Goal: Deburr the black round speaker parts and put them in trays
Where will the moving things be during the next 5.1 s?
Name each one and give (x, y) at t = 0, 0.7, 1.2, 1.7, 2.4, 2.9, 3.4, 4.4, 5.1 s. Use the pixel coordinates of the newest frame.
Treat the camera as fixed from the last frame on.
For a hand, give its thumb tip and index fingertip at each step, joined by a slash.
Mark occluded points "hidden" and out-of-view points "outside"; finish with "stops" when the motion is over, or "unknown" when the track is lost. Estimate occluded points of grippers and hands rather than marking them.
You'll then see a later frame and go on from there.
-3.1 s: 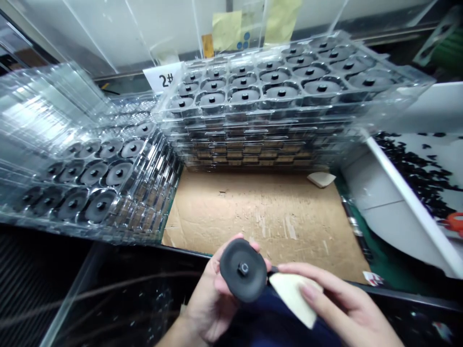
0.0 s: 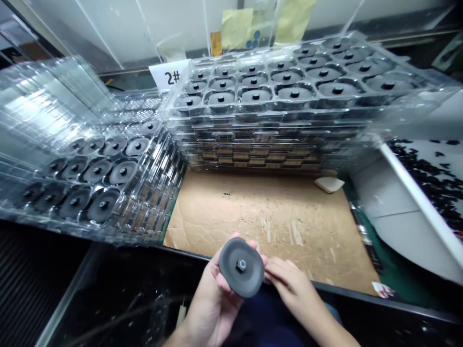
black round speaker part: (241, 267) (237, 271) (229, 271) (224, 270) (219, 268) (229, 269) (230, 290) (244, 293) (253, 299)
cream wedge sponge: (269, 274) (242, 293) (280, 267) (228, 253) (253, 237) stops
left hand: (229, 268)/(235, 235) (231, 281)/(239, 240) (212, 278)/(231, 242) unknown
right hand: (274, 266)/(259, 264) (259, 291)/(235, 278) (277, 260)/(269, 250) (269, 268)/(245, 253) (262, 231)/(256, 223) (281, 255)/(275, 262) (246, 290)/(241, 274) (273, 308)/(268, 300) (279, 306)/(282, 318)

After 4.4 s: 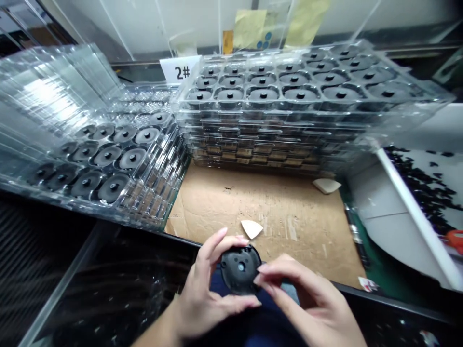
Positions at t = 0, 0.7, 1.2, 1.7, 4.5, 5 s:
black round speaker part: (241, 270) (249, 274) (250, 272) (260, 293) hidden hidden
left hand: (244, 301)/(221, 232) (253, 301)/(237, 240) (262, 304)/(236, 240) outside/(248, 233) unknown
right hand: (267, 282)/(262, 276) (272, 282)/(274, 292) (269, 282)/(273, 283) (270, 310)/(272, 304) unknown

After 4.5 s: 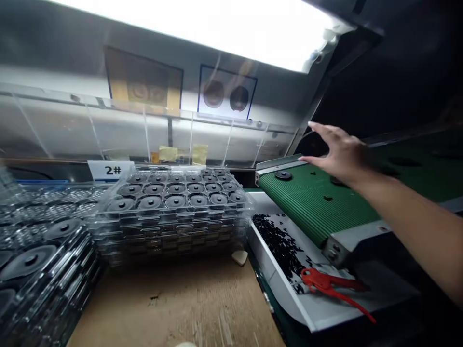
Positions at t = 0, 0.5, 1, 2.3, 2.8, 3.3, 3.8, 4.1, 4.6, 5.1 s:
black round speaker part: (313, 146) hidden outside outside outside outside outside outside outside outside
cream wedge sponge: (186, 344) (186, 344) (186, 344) (176, 334) outside outside outside outside (200, 336) outside

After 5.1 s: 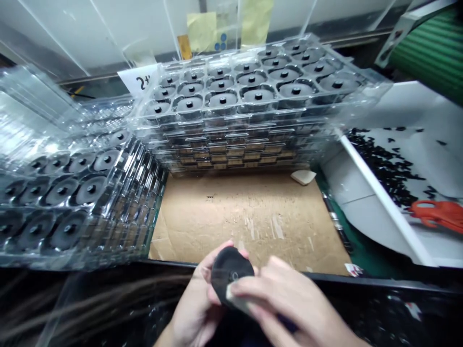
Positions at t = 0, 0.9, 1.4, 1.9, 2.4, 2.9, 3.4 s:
black round speaker part: (232, 276) (252, 302) (241, 298) (230, 279) (220, 253) (222, 263) (226, 275)
cream wedge sponge: (239, 297) (300, 274) (247, 263) (254, 249) (259, 239) (211, 280) (259, 239)
left hand: (231, 284)/(232, 246) (242, 301)/(254, 265) (235, 300)/(252, 272) (215, 269)/(230, 239) (205, 261)/(213, 232) (216, 278)/(222, 240) (209, 283)/(227, 243)
right hand: (255, 288)/(234, 282) (295, 288)/(278, 262) (249, 270)/(224, 267) (241, 249)/(219, 249) (254, 244)/(244, 231) (239, 284)/(215, 276) (258, 237)/(247, 233)

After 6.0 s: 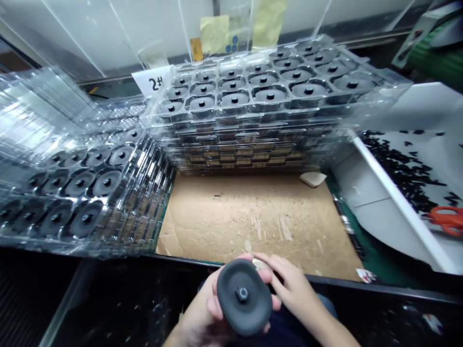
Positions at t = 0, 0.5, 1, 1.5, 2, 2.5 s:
black round speaker part: (244, 297) (239, 284) (234, 274) (229, 265) (228, 274) (222, 288)
cream wedge sponge: (260, 266) (248, 257) (228, 244) (262, 253) (221, 292) (252, 236)
right hand: (270, 261)/(258, 253) (252, 278)/(230, 277) (255, 250)/(232, 251) (262, 254)/(249, 236) (244, 294)/(220, 282) (258, 228)/(250, 224)

